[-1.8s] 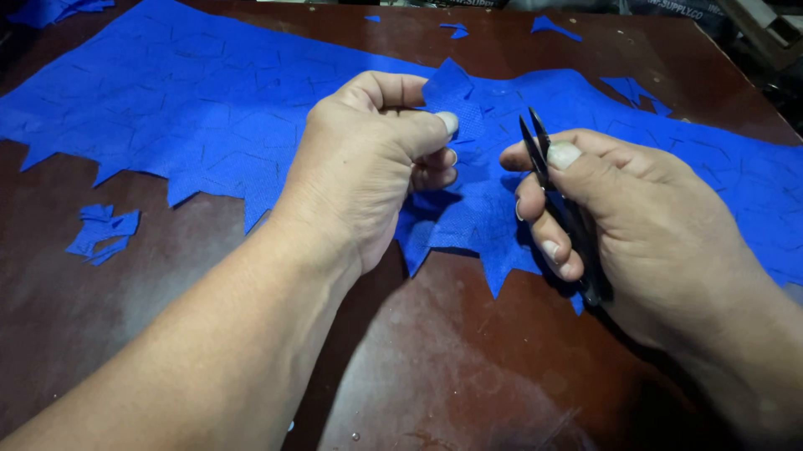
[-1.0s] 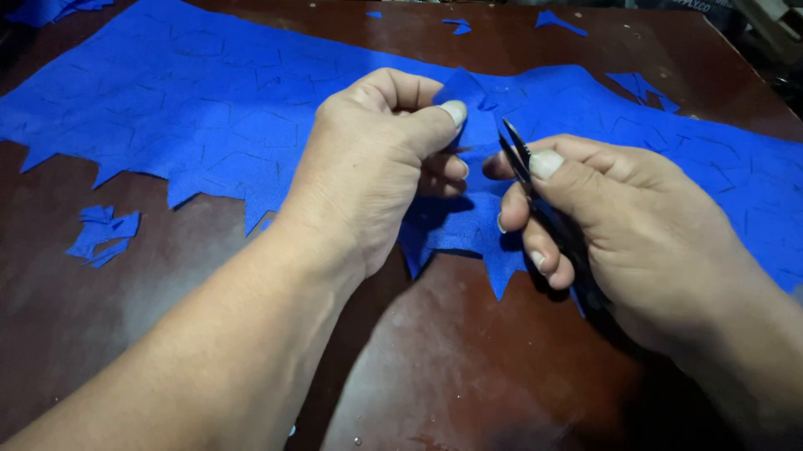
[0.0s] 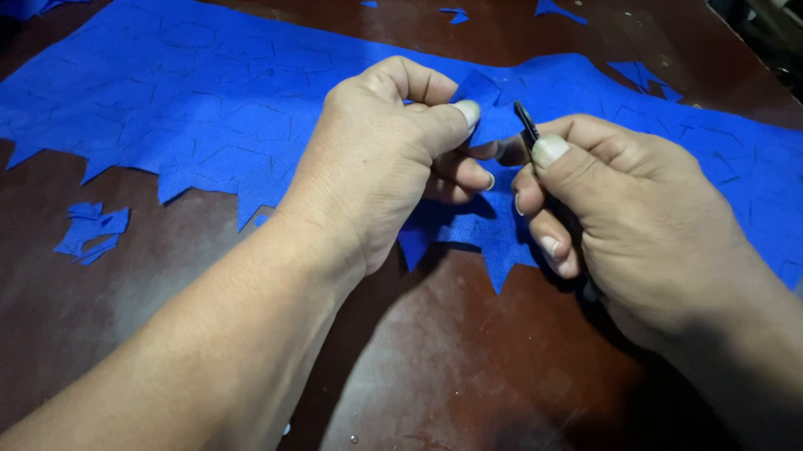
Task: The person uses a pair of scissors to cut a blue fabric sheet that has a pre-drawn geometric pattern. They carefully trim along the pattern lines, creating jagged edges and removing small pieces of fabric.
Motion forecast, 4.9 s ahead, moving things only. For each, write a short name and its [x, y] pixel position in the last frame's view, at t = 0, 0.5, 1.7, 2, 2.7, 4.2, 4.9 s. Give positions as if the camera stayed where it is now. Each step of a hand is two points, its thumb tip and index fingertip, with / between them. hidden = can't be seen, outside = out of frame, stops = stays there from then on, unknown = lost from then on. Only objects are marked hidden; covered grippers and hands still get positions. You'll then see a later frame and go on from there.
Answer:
black thread snips: [555, 198] [567, 199] [543, 192] [545, 193] [614, 123] [608, 140] [610, 141]
small blue fabric piece: [484, 106] [447, 83] [464, 91] [467, 91] [453, 96] [208, 167] [192, 175]
left hand: [477, 108]/[455, 102] [456, 103]/[425, 79] [470, 108]/[456, 99] [473, 109]/[459, 100] [454, 121]/[454, 111] [194, 180]/[215, 159] [166, 180]/[148, 134]
right hand: [535, 135]/[521, 176] [559, 132]/[511, 147] [522, 131]/[509, 180] [518, 124]/[511, 177] [576, 145]/[586, 115] [575, 160]/[592, 112] [576, 162]/[589, 113]

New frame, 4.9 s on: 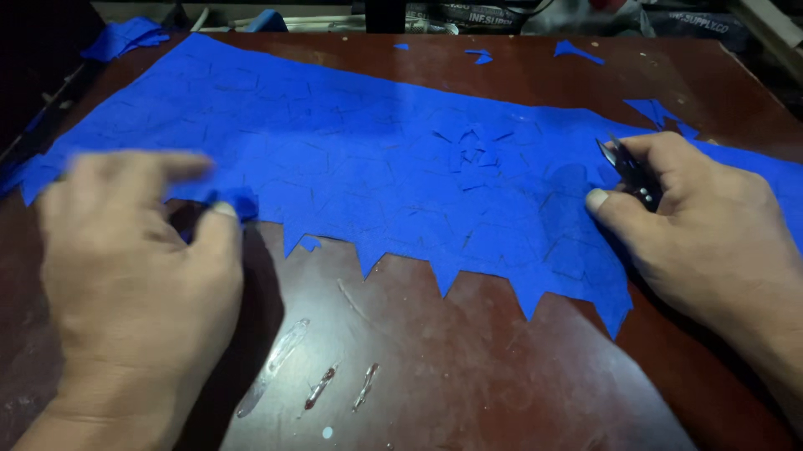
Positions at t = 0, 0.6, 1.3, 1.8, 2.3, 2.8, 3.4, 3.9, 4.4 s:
large blue patterned fabric sheet: [408, 175] [408, 175] [408, 175] [408, 175] [408, 175] [408, 175] [419, 169] [405, 173] [472, 178]
black thread snips: [634, 175] [639, 175] [633, 179] [620, 192] [624, 196] [650, 180] [672, 174] hidden hidden
small blue fabric piece: [236, 205] [210, 239] [172, 222] outside outside outside outside hidden hidden
bunch of jagged blue fabric scraps: [139, 255] [139, 255] [139, 255] [139, 255] [133, 215] [119, 219] stops
left hand: [215, 209]/[203, 169] [160, 248]/[113, 223] [148, 240]/[145, 242] outside [167, 252]/[102, 253] [401, 240]/[387, 169] [429, 253]/[400, 205] [584, 270]/[563, 201] [706, 206]/[666, 168]
right hand: [600, 195]/[610, 149] [606, 193]/[619, 152] [599, 199]/[612, 155] [594, 210]/[609, 174] [596, 212]/[611, 178] [606, 194]/[600, 172] [625, 185]/[630, 154] unknown

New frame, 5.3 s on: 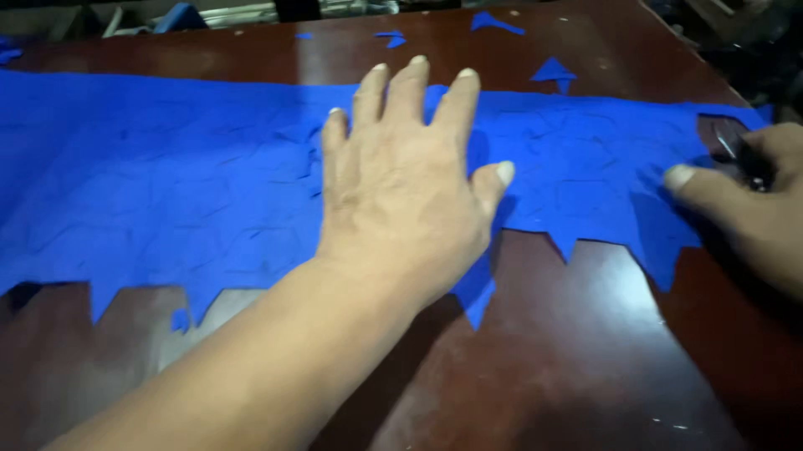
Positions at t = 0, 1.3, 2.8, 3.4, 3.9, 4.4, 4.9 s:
large blue patterned fabric sheet: [295, 182] [332, 180] [229, 198] [252, 138] [253, 137] [304, 148] [314, 138]
black thread snips: [743, 157] [718, 138] [543, 116] [592, 235] [587, 246] [614, 175] [639, 168]
left hand: [504, 173]/[467, 76] [608, 104]/[626, 122] [357, 205]/[409, 202] [388, 144]/[402, 158] [382, 139]/[416, 145] [458, 195]/[467, 232] [465, 213]/[481, 303]
right hand: [674, 172]/[717, 150] [648, 98]/[664, 65] [500, 159]/[508, 152] [586, 154]/[538, 169] [560, 142]/[547, 191] [551, 178]/[573, 157] [571, 159]/[609, 153]

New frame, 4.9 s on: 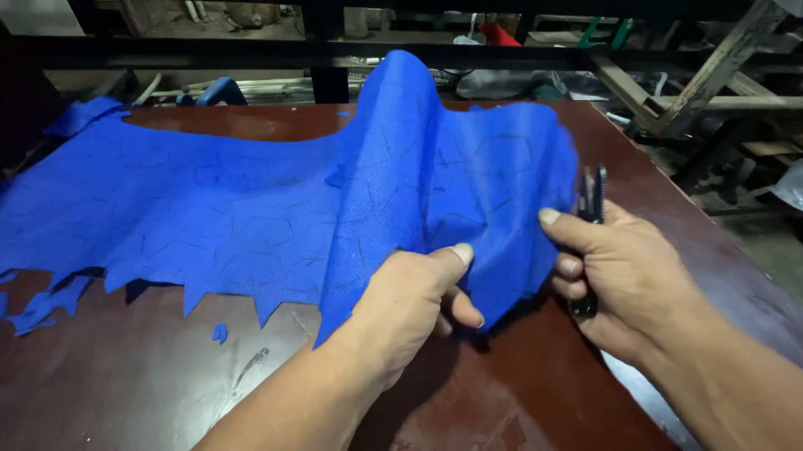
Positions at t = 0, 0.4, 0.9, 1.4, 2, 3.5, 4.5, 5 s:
black thread snips: [587, 225] [598, 213] [595, 238] [560, 301] [537, 312] [579, 225] [595, 224] [596, 236]
left hand: [463, 251]/[475, 320] [473, 210]/[468, 236] [451, 226]/[472, 273] [464, 217]/[497, 246] [466, 211]/[481, 259] [463, 228]/[494, 272] [514, 212]/[497, 258] [479, 194]/[507, 227]
right hand: [540, 217]/[566, 214] [545, 211]/[573, 204] [565, 192]/[570, 213] [564, 243]/[526, 254] [530, 254]/[497, 273] [534, 193]/[560, 194] [559, 201]/[583, 194] [584, 185]/[565, 198]

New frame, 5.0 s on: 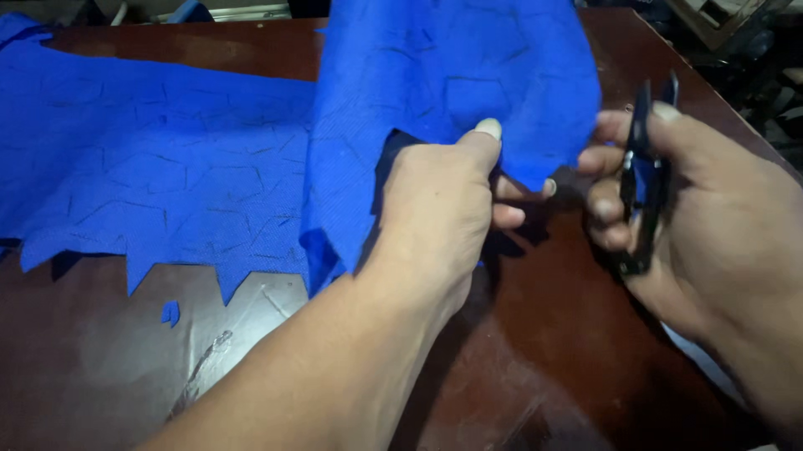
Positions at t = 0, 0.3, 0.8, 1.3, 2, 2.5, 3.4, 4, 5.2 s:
large blue patterned fabric sheet: [345, 125] [342, 126] [340, 125] [329, 124] [327, 127] [331, 131] [325, 130] [307, 132] [323, 128]
black thread snips: [644, 178] [626, 238] [621, 240] [616, 241] [591, 233] [579, 231] [570, 232] [586, 228] [581, 226]
left hand: [497, 125]/[532, 168] [497, 136]/[515, 172] [499, 152]/[502, 189] [496, 149]/[498, 191] [500, 144]/[498, 194] [507, 144]/[496, 193] [503, 129]/[488, 187] [468, 102]/[468, 142] [521, 151]/[470, 178]
right hand: [636, 110]/[606, 128] [616, 175]/[564, 184] [602, 177]/[547, 198] [606, 179]/[567, 203] [565, 182]/[518, 211] [571, 168]/[551, 233] [557, 171]/[541, 250] [578, 166]/[537, 192] [569, 166]/[560, 212]

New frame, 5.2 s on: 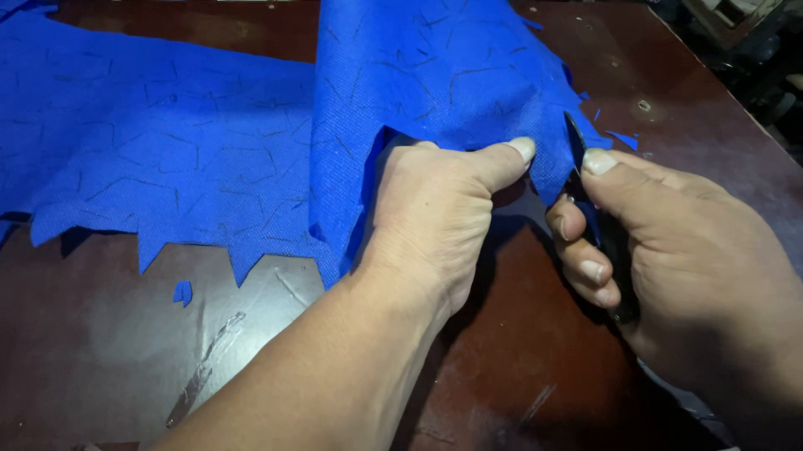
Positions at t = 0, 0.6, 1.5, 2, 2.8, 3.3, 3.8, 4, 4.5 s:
large blue patterned fabric sheet: [341, 110] [338, 109] [340, 113] [337, 102] [345, 103] [345, 96] [359, 102] stops
left hand: [540, 141]/[488, 167] [530, 141]/[489, 168] [541, 147]/[495, 167] [520, 111]/[510, 137] [527, 110]/[527, 142] [472, 72]/[488, 118] [530, 139]/[515, 162] [532, 144]/[513, 166] [530, 136]/[517, 173]
right hand: [586, 159]/[575, 205] [586, 167]/[577, 213] [582, 164]/[578, 210] [571, 171]/[566, 228] [574, 162]/[569, 206] [577, 164]/[568, 229] [581, 165]/[574, 212] [583, 165]/[573, 217] [579, 165]/[571, 230]

